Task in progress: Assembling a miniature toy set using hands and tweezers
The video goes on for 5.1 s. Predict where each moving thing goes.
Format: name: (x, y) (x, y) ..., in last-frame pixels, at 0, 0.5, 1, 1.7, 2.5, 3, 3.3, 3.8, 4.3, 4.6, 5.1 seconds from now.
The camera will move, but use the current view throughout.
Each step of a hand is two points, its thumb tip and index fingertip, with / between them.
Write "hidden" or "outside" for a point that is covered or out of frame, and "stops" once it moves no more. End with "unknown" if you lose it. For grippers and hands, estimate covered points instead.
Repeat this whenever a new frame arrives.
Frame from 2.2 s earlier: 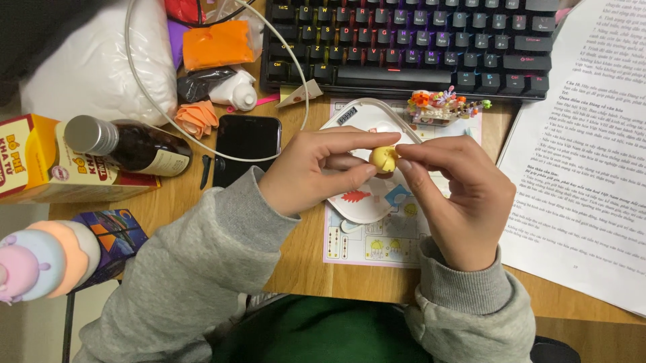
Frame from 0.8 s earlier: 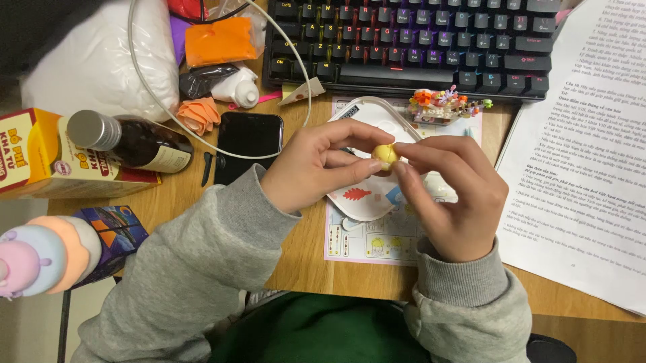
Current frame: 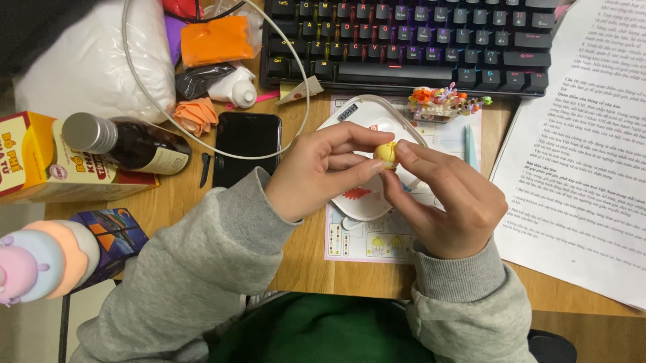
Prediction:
yellow ball-shaped toy assembly: (386, 154) (385, 155) (385, 159) (391, 153) (383, 144) (394, 171) (398, 173) (393, 187) (392, 183) (394, 169) (385, 147)
light blue tweezers: (470, 147) (470, 147) (470, 147) (470, 147) (470, 147) (470, 147) (470, 147) (466, 171) (482, 158) (525, 169) (488, 148)
left hand: (378, 168)/(388, 142) (374, 157)/(388, 141) (376, 160)/(389, 145) (375, 155)/(389, 141) (370, 152)/(384, 128) (386, 177)/(393, 158) (389, 178)/(409, 157) (382, 195)/(403, 171) (379, 192)/(401, 166) (381, 178)/(399, 153) (372, 154)/(390, 129)
right hand: (386, 163)/(403, 150) (383, 165)/(397, 155) (380, 167)/(400, 156) (392, 168)/(404, 158) (384, 185)/(382, 171) (407, 171)/(406, 159) (413, 175)/(413, 160) (459, 208)/(473, 189) (484, 194)/(489, 182) (485, 204)/(499, 159) (499, 182)/(494, 127)

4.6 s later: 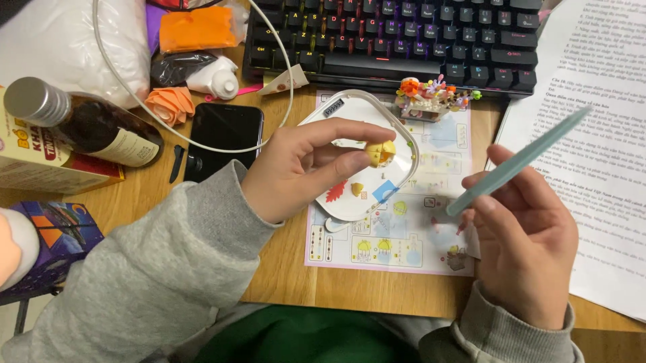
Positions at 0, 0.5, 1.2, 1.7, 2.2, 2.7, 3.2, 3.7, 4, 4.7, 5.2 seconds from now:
yellow ball-shaped toy assembly: (381, 152) (371, 129) (370, 134) (366, 123) (363, 121) (362, 126) (360, 123) (360, 123) (358, 119) (352, 114) (359, 121)
light blue tweezers: (519, 161) (479, 134) (520, 217) (429, 153) (420, 147) (418, 148) (415, 137) (419, 132) (420, 130) (498, 202) (507, 216)
small yellow petal piece: (357, 189) (357, 189) (357, 189) (357, 189) (357, 189) (357, 189) (357, 189) (357, 189) (357, 189) (357, 189) (374, 174)
left hand: (367, 162)/(387, 136) (357, 135)/(377, 111) (357, 141)/(378, 119) (352, 130)/(371, 107) (350, 130)/(368, 108) (352, 134)/(367, 112) (350, 134)/(364, 110) (351, 134)/(363, 110) (349, 128)/(360, 105) (342, 121)/(354, 96) (349, 130)/(361, 104)
right hand: (478, 198)/(491, 153) (493, 170)/(486, 113) (522, 222)/(518, 229) (432, 167)/(444, 162) (422, 158)/(432, 161) (420, 156)/(430, 162) (417, 148)/(428, 146) (420, 138)/(425, 147) (420, 140)/(430, 151) (493, 202)/(501, 186) (358, 194)/(355, 185)

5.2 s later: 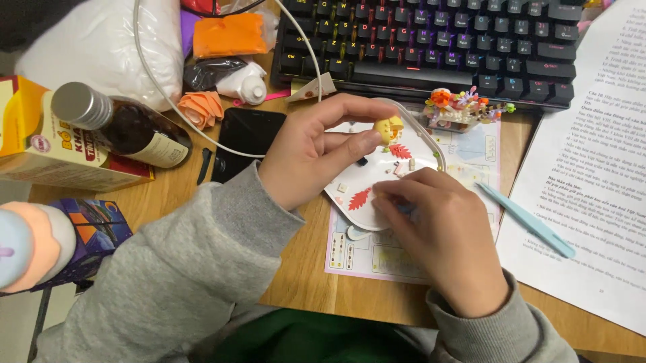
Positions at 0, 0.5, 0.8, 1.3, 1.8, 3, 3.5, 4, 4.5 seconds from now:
yellow ball-shaped toy assembly: (389, 129) (404, 157) (406, 166) (408, 169) (412, 185) (408, 159) (410, 167) (401, 177) (402, 165)
small yellow petal piece: (398, 181) (421, 165) (415, 165) hidden hidden hidden hidden hidden hidden
left hand: (379, 138)/(391, 112) (389, 161)/(409, 138) (395, 171)/(414, 147) (396, 176)/(415, 152) (397, 191)/(417, 171) (397, 167)/(417, 141) (406, 177)/(422, 139) (404, 185)/(423, 163) (405, 177)/(417, 151)
right hand: (381, 201)/(378, 192) (421, 173)/(438, 164) (416, 175)/(426, 161) (417, 177)/(433, 142) (417, 190)/(414, 155) (423, 168)/(405, 142) (422, 174)/(408, 158) (413, 177)/(396, 166) (419, 171)/(399, 149)

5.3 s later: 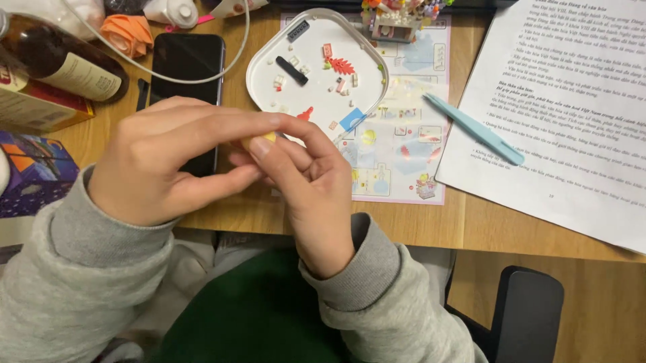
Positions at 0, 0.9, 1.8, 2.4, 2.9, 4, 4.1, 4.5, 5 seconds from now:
yellow ball-shaped toy assembly: (260, 140) (216, 128) (241, 73) (288, 53) (274, 54) (238, 59) (236, 60) (241, 64) (243, 115)
left hand: (261, 157)/(280, 126) (226, 143)/(222, 108) (236, 75)/(249, 41) (290, 55)/(306, 30) (273, 56)/(282, 22) (250, 71)/(255, 37) (252, 75)/(251, 31) (248, 73)/(252, 51) (250, 124)/(242, 105)
right hand: (258, 148)/(262, 124) (266, 246)/(274, 214) (533, 112)/(526, 106) (502, 112)/(500, 111) (511, 101)/(505, 101) (355, 94)/(360, 83) (351, 85)/(352, 78) (312, 84)/(307, 76) (397, 74)/(393, 69)

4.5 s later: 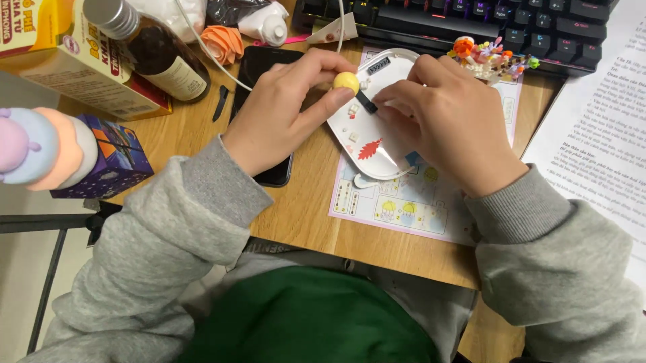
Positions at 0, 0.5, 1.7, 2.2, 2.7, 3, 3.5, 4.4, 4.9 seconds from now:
yellow ball-shaped toy assembly: (346, 84) (320, 126) (315, 118) stops
tiny cream toy piece: hidden hidden hidden hidden hidden (441, 64) (428, 69) stops
left hand: (350, 93)/(352, 72) (326, 136)/(320, 117) (354, 135)/(346, 111) (395, 105)/(395, 100) (431, 95)/(446, 69) (444, 65)/(442, 60) (424, 64)/(417, 64) (424, 70)/(439, 72) (424, 75)/(433, 68)
right hand: (387, 108)/(384, 100) (478, 113)/(472, 107) (478, 161)/(472, 155) (431, 131)/(440, 133) (441, 81)/(446, 91) (446, 60)/(448, 86) (419, 140)/(429, 137) (441, 69)/(463, 81) (442, 63)/(462, 84)

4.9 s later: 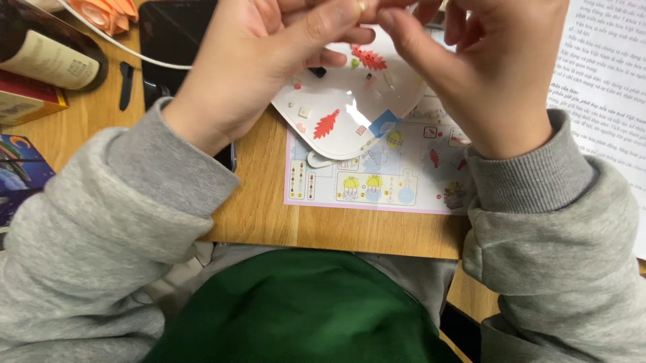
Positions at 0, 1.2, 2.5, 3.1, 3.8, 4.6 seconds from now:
left hand: (351, 13)/(369, 1) (348, 7)/(365, 26) (349, 16)/(364, 17) (345, 14)/(360, 28) outside outside
right hand: outside/(412, 19) (380, 10)/(383, 7) (387, 14)/(383, 13) (365, 24)/(372, 19) (392, 92)/(405, 93) (428, 64)/(428, 60)

